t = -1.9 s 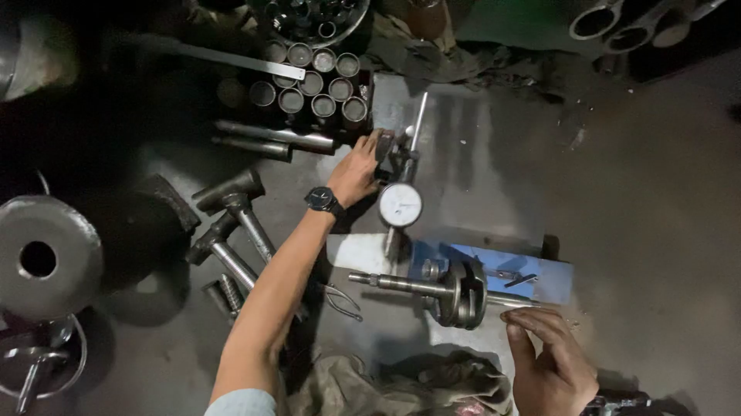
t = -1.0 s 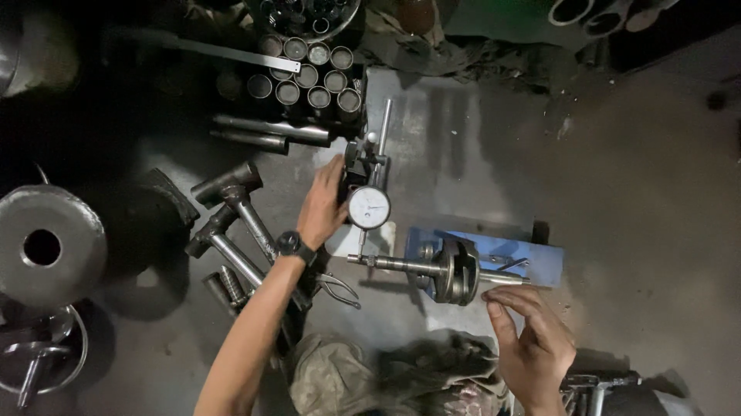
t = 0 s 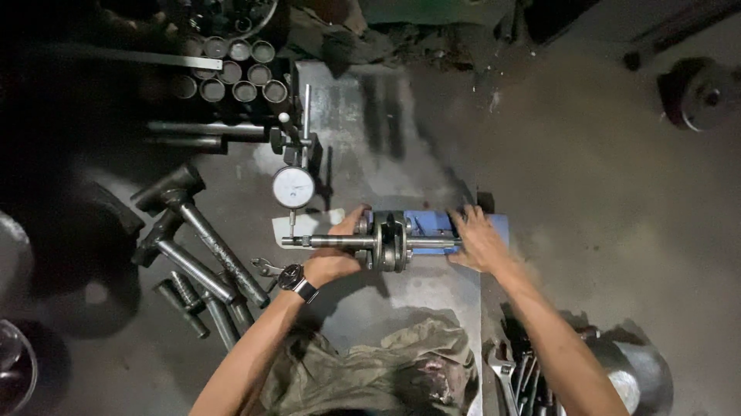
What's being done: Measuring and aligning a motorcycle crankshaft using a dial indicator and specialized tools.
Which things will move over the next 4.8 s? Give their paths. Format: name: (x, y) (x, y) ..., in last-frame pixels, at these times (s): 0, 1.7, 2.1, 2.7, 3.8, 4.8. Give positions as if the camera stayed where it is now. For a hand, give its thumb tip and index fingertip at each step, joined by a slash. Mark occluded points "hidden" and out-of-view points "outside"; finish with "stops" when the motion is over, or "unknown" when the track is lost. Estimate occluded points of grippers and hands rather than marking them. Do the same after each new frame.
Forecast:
dial indicator on magnetic stand: (295, 169) (295, 169) (295, 169) (295, 169) (298, 176) (308, 184)
left hand: (375, 259)/(366, 207) (315, 391)/(312, 374) (312, 388)/(309, 372) (292, 262)/(292, 234) (293, 176)/(276, 135) (290, 195)/(287, 196)

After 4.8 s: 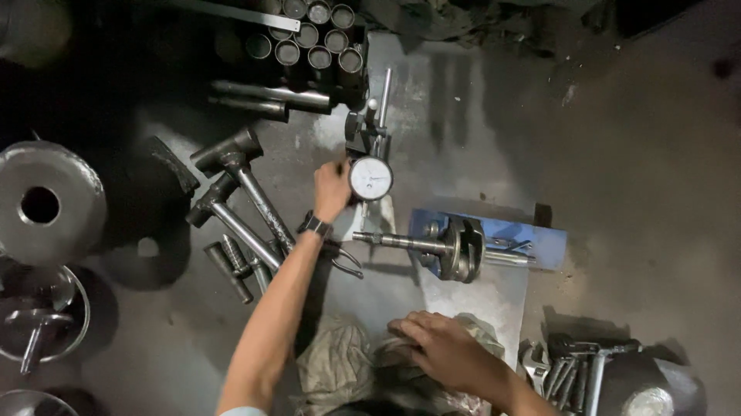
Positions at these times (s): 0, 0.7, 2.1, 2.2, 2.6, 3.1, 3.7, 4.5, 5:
dial indicator on magnetic stand: (370, 158) (371, 156) (374, 162) (374, 162) (372, 160) (373, 164) (373, 165) (370, 160) (342, 159)
left hand: (350, 167)/(345, 167) (346, 189)/(342, 168) (387, 148)/(390, 157) (387, 148)/(391, 157) (360, 144)/(388, 150) (385, 149)/(386, 160) (385, 151)/(388, 161) (338, 149)/(356, 160) (327, 164)/(337, 163)
right hand: (405, 355)/(392, 325) (389, 335)/(383, 323) (389, 337)/(384, 330) (390, 337)/(384, 329) (401, 328)/(395, 318) (393, 337)/(387, 329) (392, 336)/(387, 329) (418, 315)/(414, 306) (530, 259)/(531, 251)

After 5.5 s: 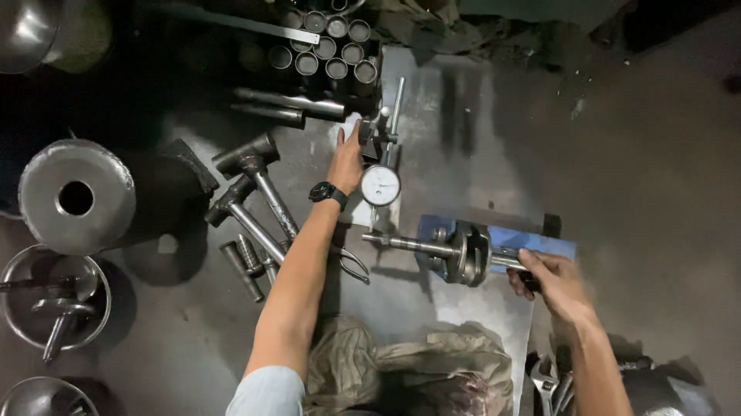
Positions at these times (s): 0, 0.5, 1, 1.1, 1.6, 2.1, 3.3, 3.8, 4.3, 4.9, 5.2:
left hand: (351, 157)/(360, 119) (363, 160)/(367, 117) stops
right hand: (521, 252)/(511, 268) (528, 253)/(518, 272) (529, 253)/(520, 274) (528, 254)/(520, 275) (522, 265)/(519, 266) (520, 277)/(525, 242) (538, 251)/(520, 261) (528, 263)/(522, 249) (529, 258)/(521, 267) (536, 253)/(520, 259) (525, 263)/(520, 263)

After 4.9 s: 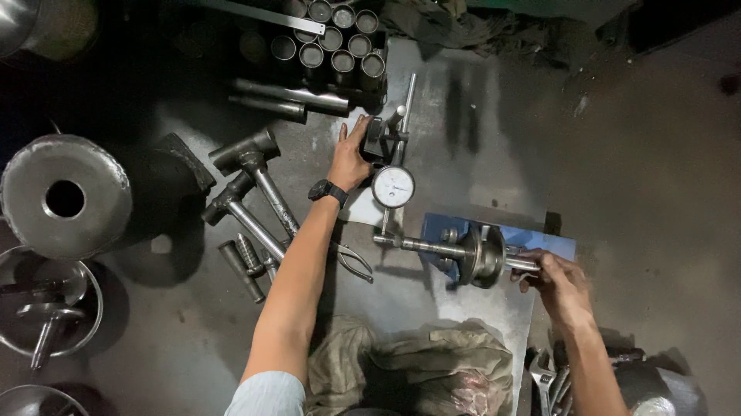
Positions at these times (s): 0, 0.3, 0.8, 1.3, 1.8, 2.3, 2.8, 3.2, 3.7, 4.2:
steel motorcycle crankshaft: (482, 255) (482, 255) (480, 250) (475, 253) (475, 253) (527, 316) (678, 390) outside outside (624, 367)
dial indicator on magnetic stand: (394, 165) (394, 165) (380, 171) stops
left hand: (369, 157)/(371, 114) (371, 158)/(371, 115) (377, 199)/(354, 166) (406, 264)/(404, 257) (420, 263)/(416, 247) (480, 274)/(493, 265) outside outside outside (573, 349)/(583, 326)
right hand: (543, 257)/(525, 261) (530, 266)/(524, 265) (524, 276)/(528, 252) (549, 255)/(523, 245) (523, 265)/(517, 268) (575, 359)/(569, 326) (678, 389)/(642, 355) outside outside (637, 408)/(699, 335)

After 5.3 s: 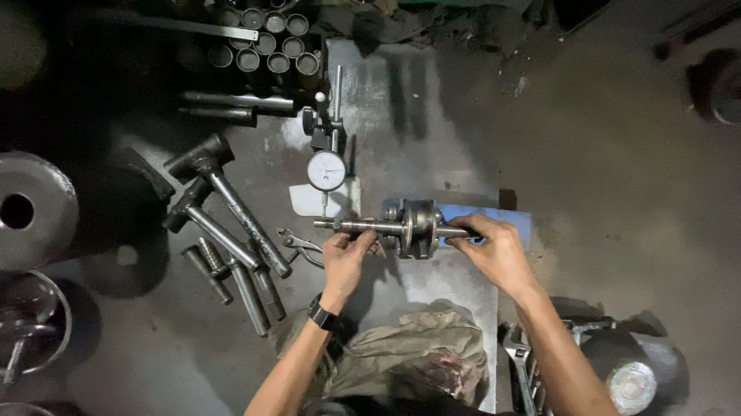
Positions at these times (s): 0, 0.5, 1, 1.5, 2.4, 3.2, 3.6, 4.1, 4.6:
left hand: (370, 234)/(372, 230) (391, 252)/(385, 233) (393, 254)/(386, 237) (394, 257)/(385, 239) (395, 256)/(389, 236) (384, 255)/(382, 240) (311, 178)/(282, 146) (305, 159)/(308, 116) (311, 161)/(309, 115)
right hand: (455, 240)/(452, 220) (469, 222)/(459, 244) (462, 240)/(462, 235) (467, 235)/(468, 239) (471, 234)/(467, 241) (470, 232)/(467, 241) (461, 244)/(463, 229) (470, 240)/(467, 241) (478, 231)/(471, 230)

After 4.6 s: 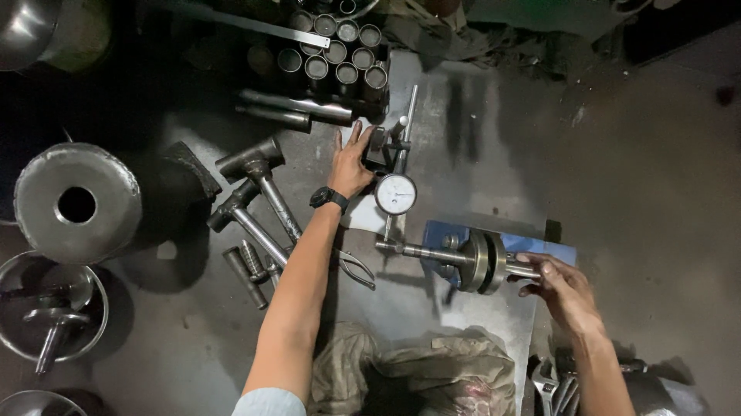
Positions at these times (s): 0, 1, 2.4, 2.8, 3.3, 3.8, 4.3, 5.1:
left hand: (366, 170)/(372, 125) (365, 168)/(373, 125) (370, 171)/(373, 125) (368, 170)/(373, 125) (371, 177)/(365, 131) (439, 276)/(428, 246) (450, 277)/(435, 239) (453, 279)/(436, 240)
right hand: (542, 266)/(529, 262) (544, 267)/(526, 265) (543, 272)/(528, 260) (545, 268)/(530, 277) (531, 281)/(531, 258) (534, 261)/(521, 272) (516, 274)/(519, 262) (532, 262)/(518, 274)

